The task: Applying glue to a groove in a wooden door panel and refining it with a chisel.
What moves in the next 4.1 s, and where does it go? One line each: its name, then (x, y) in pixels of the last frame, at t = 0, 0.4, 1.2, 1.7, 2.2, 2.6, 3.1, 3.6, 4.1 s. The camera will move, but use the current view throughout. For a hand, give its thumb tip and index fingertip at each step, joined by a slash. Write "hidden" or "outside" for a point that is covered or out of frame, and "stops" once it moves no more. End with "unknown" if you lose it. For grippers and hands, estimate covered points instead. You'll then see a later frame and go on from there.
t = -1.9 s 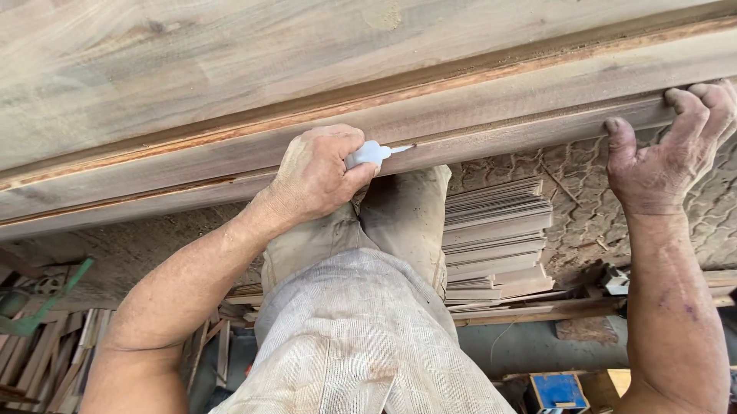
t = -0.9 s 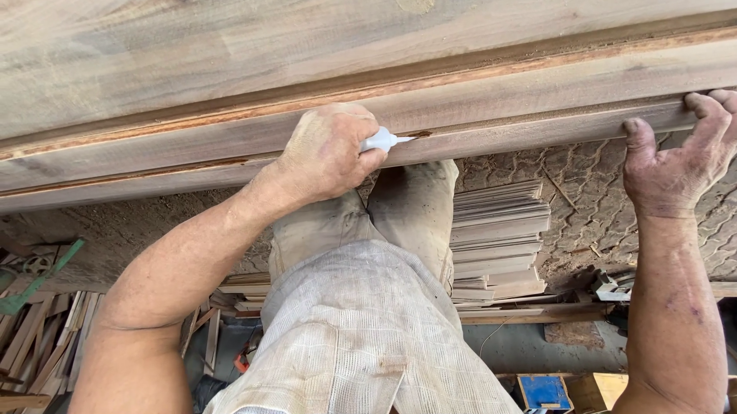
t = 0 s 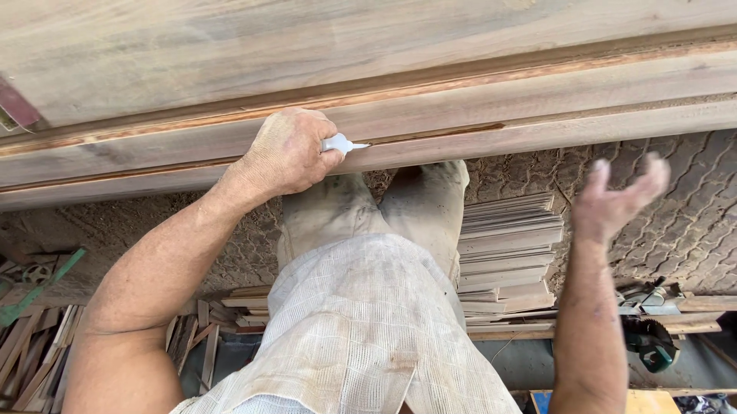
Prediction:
small white glue bottle: (336, 145) (280, 159) (270, 282) (499, 371) (642, 413) (688, 380) outside (663, 341) (672, 270)
left hand: (336, 154)/(323, 155) (279, 169)/(269, 167) (276, 286)/(288, 265) (497, 370)/(471, 344) outside/(584, 388) (663, 363)/(621, 378) outside (677, 338)/(673, 318) (696, 274)/(677, 258)
right hand: (607, 159)/(650, 151) (456, 218)/(473, 211) (332, 298)/(331, 284) (512, 374)/(517, 366) (645, 402)/(652, 393) outside outside (532, 144)/(501, 109) outside

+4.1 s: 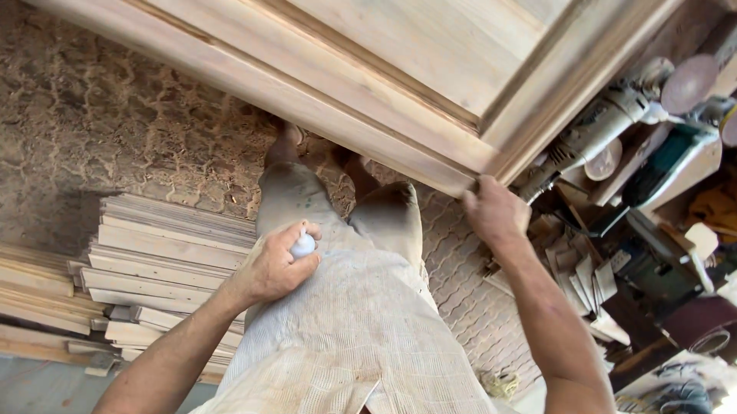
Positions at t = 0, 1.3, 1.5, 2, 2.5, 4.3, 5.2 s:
small white glue bottle: (302, 244) (213, 130) outside outside outside hidden hidden
folded maroon sandpaper: outside outside outside outside (199, 121) hidden (393, 107)
left hand: (320, 257)/(317, 243) (223, 131)/(215, 116) outside outside (196, 144)/(193, 133) (474, 115)/(459, 100) (383, 119)/(373, 101)
right hand: (464, 196)/(478, 192) (212, 145)/(205, 112) outside outside (217, 122)/(225, 109) (503, 169)/(495, 168) (486, 165)/(479, 164)

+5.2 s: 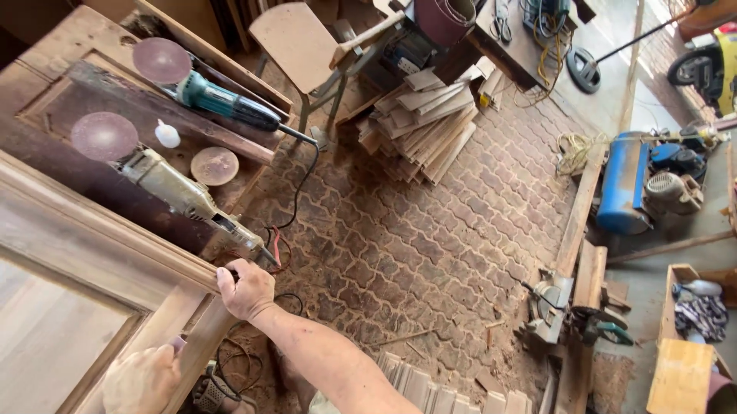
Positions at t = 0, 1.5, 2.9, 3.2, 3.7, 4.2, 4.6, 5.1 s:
folded maroon sandpaper: (177, 344) (157, 357) (199, 305) (173, 337) (163, 352) (152, 356) outside outside
left hand: (184, 360)/(165, 369) (153, 368)/(145, 397) (199, 322)/(188, 337) (162, 361)/(155, 377) (164, 372)/(155, 388) (170, 370)/(156, 386) (176, 343)/(175, 358) (225, 293)/(216, 313)
right hand: (219, 271)/(227, 270) (216, 264)/(214, 264) (224, 266)/(220, 267) (220, 262)/(214, 263) (225, 265)/(220, 262) (224, 260)/(224, 263) (218, 264)/(222, 268) (233, 257)/(230, 260)

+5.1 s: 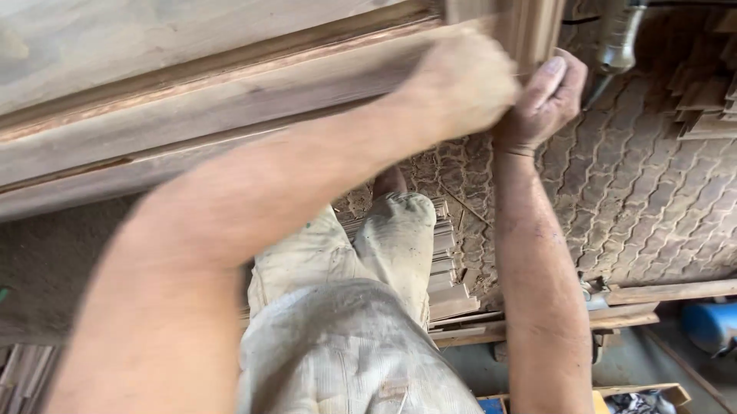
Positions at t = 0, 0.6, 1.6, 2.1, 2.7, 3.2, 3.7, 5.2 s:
small white glue bottle: hidden hidden (261, 191) (404, 165) (450, 87) (458, 74) (453, 73) hidden
folded maroon sandpaper: (142, 152) outside outside hidden hidden hidden hidden hidden
left hand: (494, 90)/(463, 102) (2, 173)/outside (273, 204)/(257, 203) (412, 186)/(397, 177) (452, 110)/(439, 99) (461, 92)/(449, 85) (453, 86)/(440, 89) (419, 66)/(407, 76)
right hand: (559, 63)/(544, 57) (574, 65)/(587, 47) (317, 234)/(328, 194) (454, 174)/(454, 162) (552, 46)/(543, 20) (553, 43)/(540, 24) (553, 45)/(542, 23) (557, 36)/(541, 15)

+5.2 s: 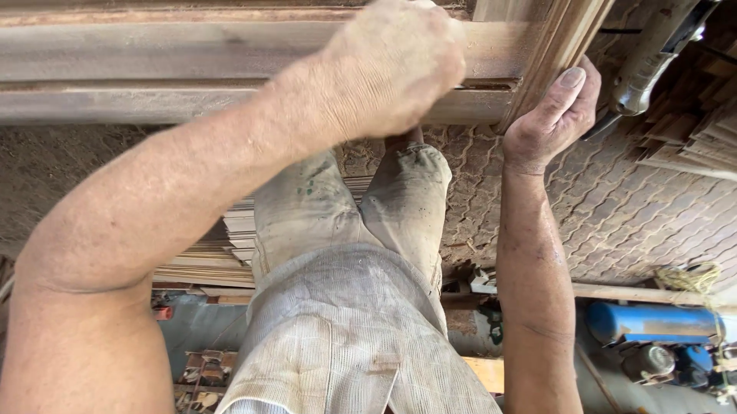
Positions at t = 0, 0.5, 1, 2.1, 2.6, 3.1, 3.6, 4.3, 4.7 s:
small white glue bottle: hidden (320, 242) hidden hidden hidden hidden hidden (423, 346) (397, 283)
left hand: (430, 70)/(415, 77) (326, 264)/(325, 249) (419, 357)/(408, 345) outside outside outside outside (461, 369)/(418, 331) (374, 300)/(388, 260)
right hand: (577, 80)/(567, 48) (413, 244)/(430, 200) (419, 365)/(426, 357) outside outside outside outside (405, 347)/(415, 335) (458, 295)/(458, 279)

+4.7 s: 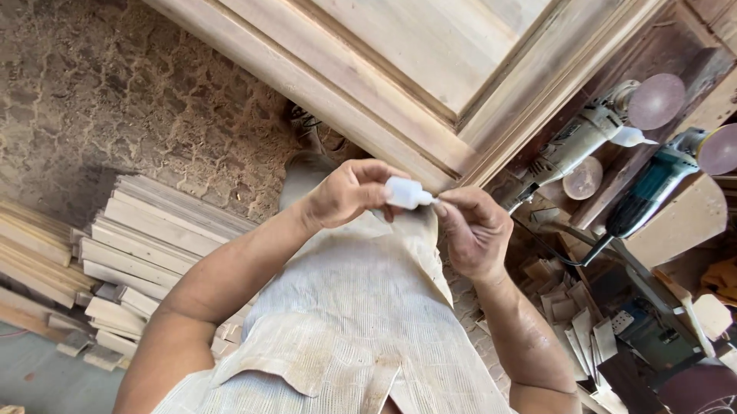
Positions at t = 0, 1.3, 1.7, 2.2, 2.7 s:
small white glue bottle: (405, 193) (421, 138) (421, 137) (413, 134) (379, 105)
left hand: (390, 197)/(405, 181) (418, 142)/(407, 137) (418, 140)/(409, 139) (408, 134)/(401, 137) (372, 108)/(360, 104)
right hand: (435, 208)/(438, 199) (485, 145)/(513, 122) stops

